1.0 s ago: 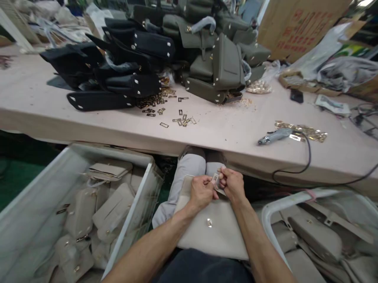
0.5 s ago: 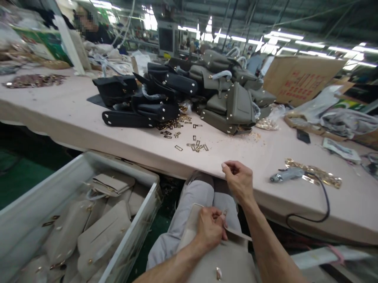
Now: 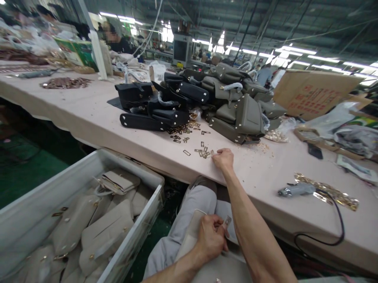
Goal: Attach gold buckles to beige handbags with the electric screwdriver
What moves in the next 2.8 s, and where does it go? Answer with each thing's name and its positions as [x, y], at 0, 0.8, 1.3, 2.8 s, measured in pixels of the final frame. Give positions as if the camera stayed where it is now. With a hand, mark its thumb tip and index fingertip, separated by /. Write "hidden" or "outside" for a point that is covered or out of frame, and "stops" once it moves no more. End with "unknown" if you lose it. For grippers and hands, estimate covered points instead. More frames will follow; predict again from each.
beige handbag: [216, 266] [220, 277] outside outside
gold buckle: [227, 222] [227, 224] [237, 236] [239, 238]
small metal backing plate: [213, 153] [222, 158] [237, 223] [239, 230]
left hand: [231, 223]/[228, 235] [233, 224]/[233, 237] [240, 230]/[240, 236] [244, 236]/[245, 236]
right hand: [217, 156]/[218, 153] [223, 162]/[222, 163] [240, 220]/[238, 217] [243, 229]/[240, 225]

